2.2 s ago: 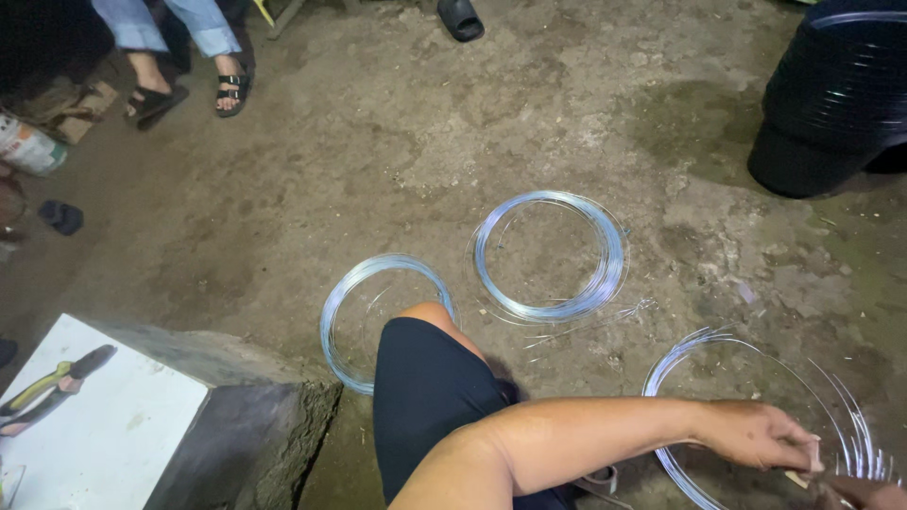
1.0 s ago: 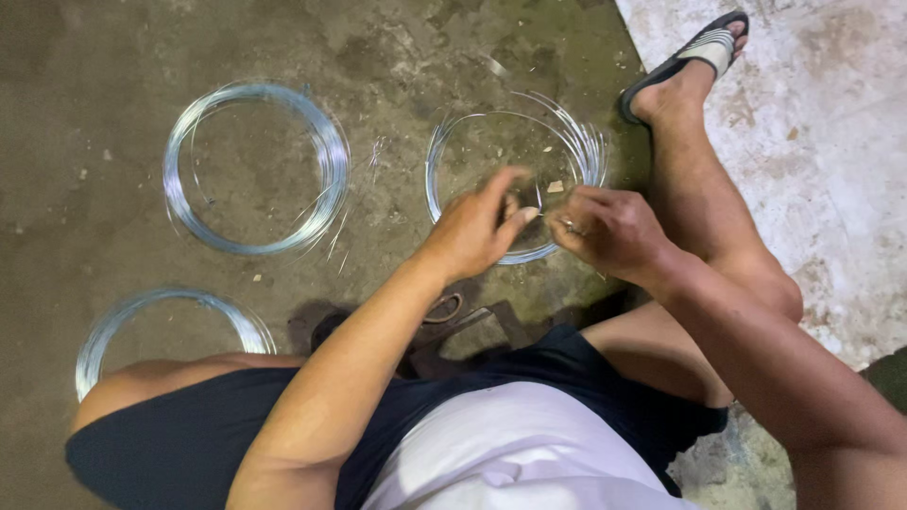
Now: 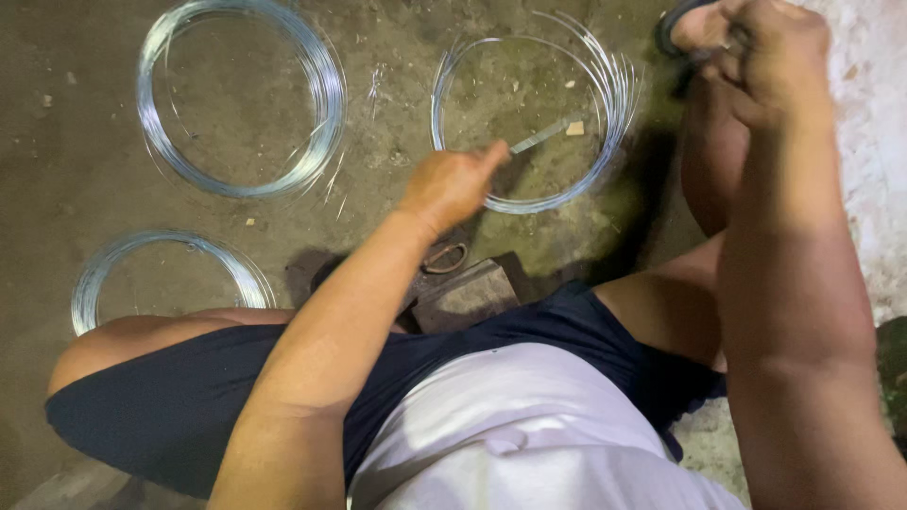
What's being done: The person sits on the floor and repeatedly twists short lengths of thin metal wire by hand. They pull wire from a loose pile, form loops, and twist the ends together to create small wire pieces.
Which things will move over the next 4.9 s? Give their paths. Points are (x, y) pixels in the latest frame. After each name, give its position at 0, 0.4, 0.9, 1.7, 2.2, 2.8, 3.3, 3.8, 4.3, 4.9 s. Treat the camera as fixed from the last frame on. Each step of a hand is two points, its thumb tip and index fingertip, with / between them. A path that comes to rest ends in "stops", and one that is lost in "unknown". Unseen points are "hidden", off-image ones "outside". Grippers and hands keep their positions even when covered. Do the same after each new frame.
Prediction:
thin metal wire strand: hidden hidden hidden (480, 194) (557, 217) (528, 259) (599, 62) (587, 80) (499, 182) (530, 151)
left hand: (480, 173)/(499, 153) (357, 162)/(358, 150) (360, 194)/(346, 170) (311, 61)/(317, 47) (430, 73)/(441, 67) (536, 77)/(540, 67) (574, 97)/(574, 77) (575, 105)/(573, 86) (500, 65)/(513, 52) (370, 21)/(394, 19)
right hand: (740, 6)/(739, 33) (539, 197)/(546, 188) (536, 208)/(536, 208) (551, 228)/(552, 215) (673, 132)/(685, 113) (511, 232)/(500, 234) (618, 82)/(645, 35) (593, 103)/(608, 71) (505, 195)/(500, 176) (607, 190)/(615, 181)

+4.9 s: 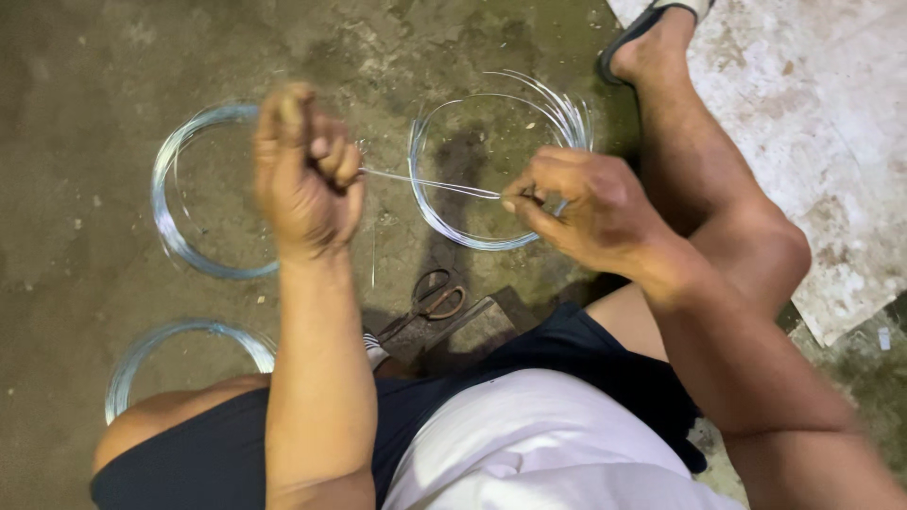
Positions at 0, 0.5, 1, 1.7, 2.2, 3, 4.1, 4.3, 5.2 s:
thin metal wire strand: (439, 186) (475, 197) (491, 200) (490, 161) (495, 173) (508, 199) (508, 213) (513, 204) (525, 207)
left hand: (283, 110)/(304, 105) (222, 138)/(259, 147) (243, 152)/(275, 156) (355, 117)/(333, 87) (512, 202)/(507, 181) (504, 200)/(506, 196) (505, 210)/(498, 224) (507, 203)/(505, 221) (523, 207)/(515, 227)
right hand: (518, 207)/(521, 198) (575, 211)/(594, 208) (590, 215)/(613, 208) (541, 187)/(544, 192) (528, 198)/(528, 201) (519, 206)/(511, 207) (522, 223)/(523, 219) (525, 217)/(538, 220) (536, 219)/(532, 216)

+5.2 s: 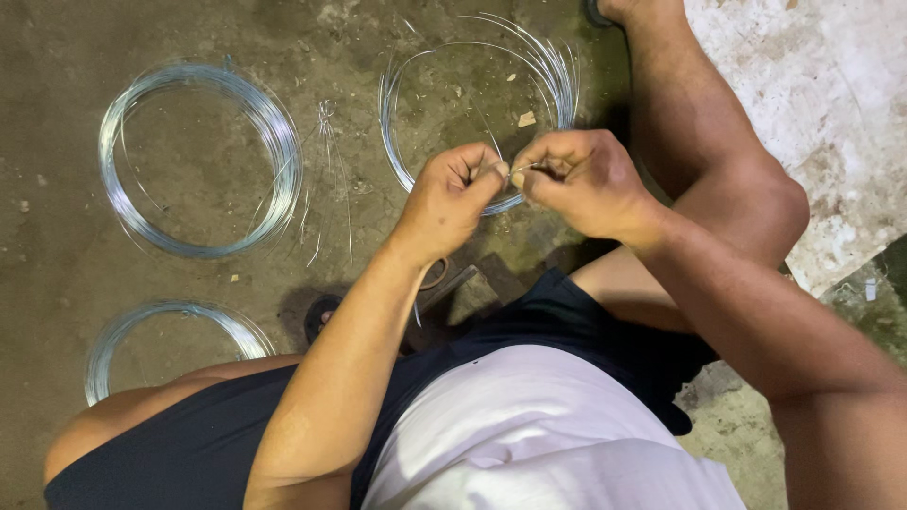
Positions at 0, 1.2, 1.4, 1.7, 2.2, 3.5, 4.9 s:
thin metal wire strand: (507, 170) (511, 172) (509, 184) (507, 194) (532, 179) hidden hidden
left hand: (505, 170)/(497, 192) (510, 177)/(501, 196) (508, 182)/(508, 203) (510, 187)/(511, 207) (519, 187)/(521, 177) (320, 219)/(321, 217) (376, 137)/(385, 141)
right hand: (520, 182)/(516, 179) (521, 181)/(519, 184) (519, 191)/(522, 184) (519, 198)/(521, 192) (564, 162)/(569, 166) (486, 205)/(488, 195) (459, 214)/(464, 207)

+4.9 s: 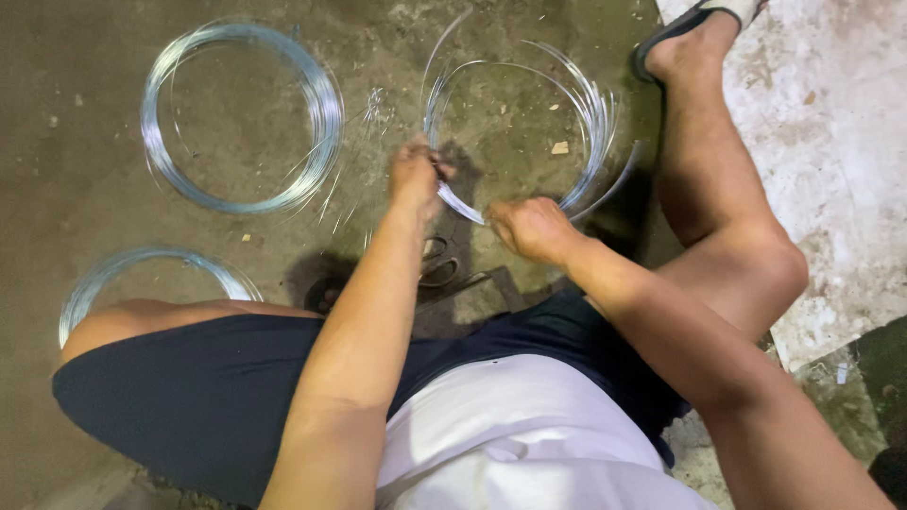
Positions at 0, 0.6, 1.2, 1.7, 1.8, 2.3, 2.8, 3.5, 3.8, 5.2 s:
thin metal wire strand: (485, 221) (551, 205) (470, 257) (471, 240) (482, 228) (532, 187) (502, 275) (529, 122) (529, 127) (497, 168)
left hand: (421, 136)/(428, 142) (409, 103)/(419, 93) (407, 104)/(409, 98) (477, 122)/(477, 110) (486, 126)/(485, 114) (461, 120)/(465, 116) (489, 122)/(492, 121) (526, 134)/(526, 128) (528, 133)/(529, 127) (266, 42)/(282, 57)
right hand: (495, 225)/(500, 220) (635, 154)/(651, 137) (510, 224)/(493, 205) (476, 272)/(467, 266) (483, 249)/(476, 239) (532, 204)/(515, 192) (490, 237)/(479, 244) (542, 137)/(547, 107) (540, 142)/(540, 115) (599, 201)/(620, 206)

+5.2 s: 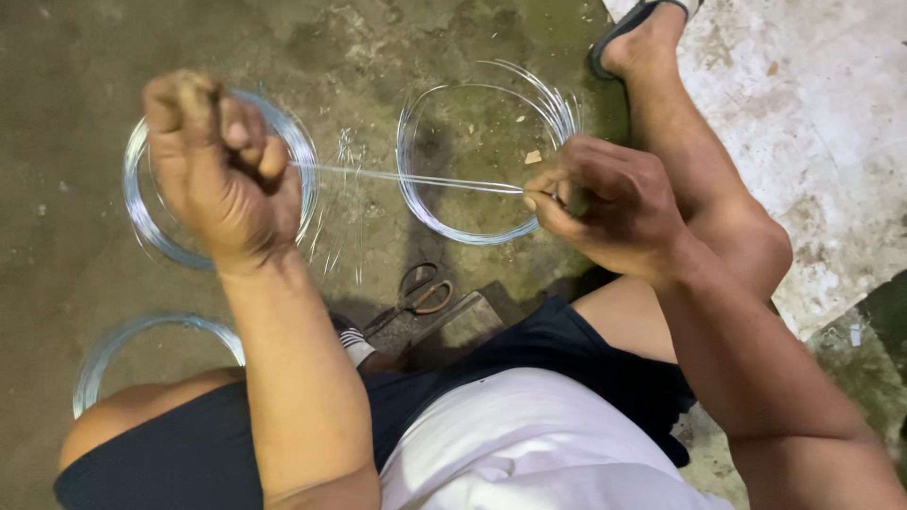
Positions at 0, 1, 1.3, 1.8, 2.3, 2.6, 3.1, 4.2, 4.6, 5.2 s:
thin metal wire strand: (425, 180) (452, 186) (434, 169) (476, 151) (500, 200) (498, 197) (497, 192) (519, 192) stops
left hand: (185, 99)/(205, 109) (208, 107)/(224, 121) (262, 90)/(269, 90) (499, 183)/(495, 168) (496, 198)/(496, 195) (495, 194)/(496, 193) (492, 189)/(494, 189) (520, 202)/(515, 208) (523, 209)/(519, 215) (528, 204)/(523, 217)
right hand: (533, 196)/(551, 198) (557, 205)/(563, 197) (530, 196)/(532, 196) (512, 183)/(513, 185) (505, 204)/(506, 207) (510, 201)/(502, 204) (508, 194)/(502, 196) (538, 202)/(528, 201) (539, 205)/(534, 213) (554, 214)/(548, 203)

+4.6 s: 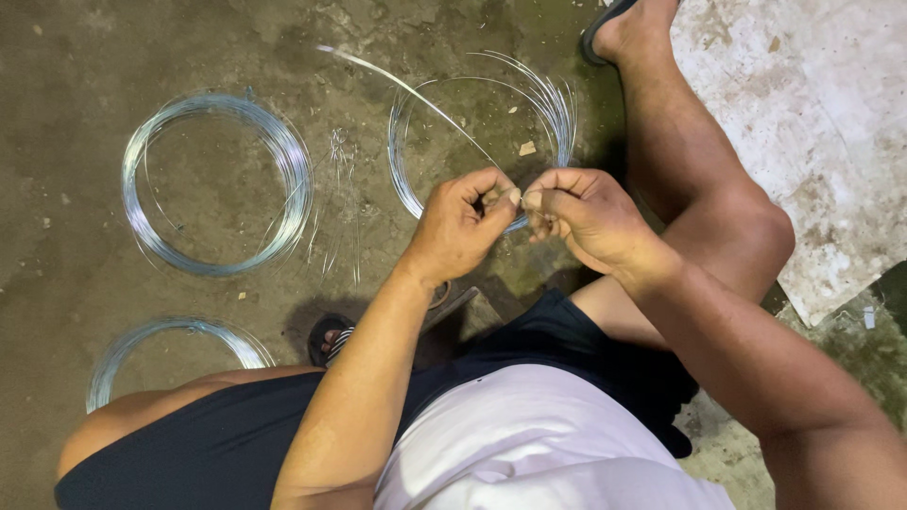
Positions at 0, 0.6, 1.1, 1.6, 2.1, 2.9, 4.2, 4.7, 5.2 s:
thin metal wire strand: (507, 180) (512, 181) (519, 184) (525, 214) (534, 200) (514, 105) hidden hidden hidden
thin metal wire strand: hidden hidden hidden hidden hidden hidden (464, 204) (436, 224) (487, 172)
left hand: (514, 204)/(510, 210) (518, 198)/(514, 211) (523, 206)/(515, 214) (516, 217)/(520, 227) (522, 208)/(528, 197) (434, 184)/(435, 175) (427, 184)/(427, 191) (287, 161)/(295, 150) (384, 139)/(393, 129)
right hand: (531, 199)/(526, 207) (544, 207)/(538, 196) (539, 202)/(533, 208) (541, 231)/(543, 223) (550, 199)/(553, 200) (584, 15)/(581, 36) (487, 204)/(482, 200) (522, 191)/(525, 181) (519, 204)/(500, 178)

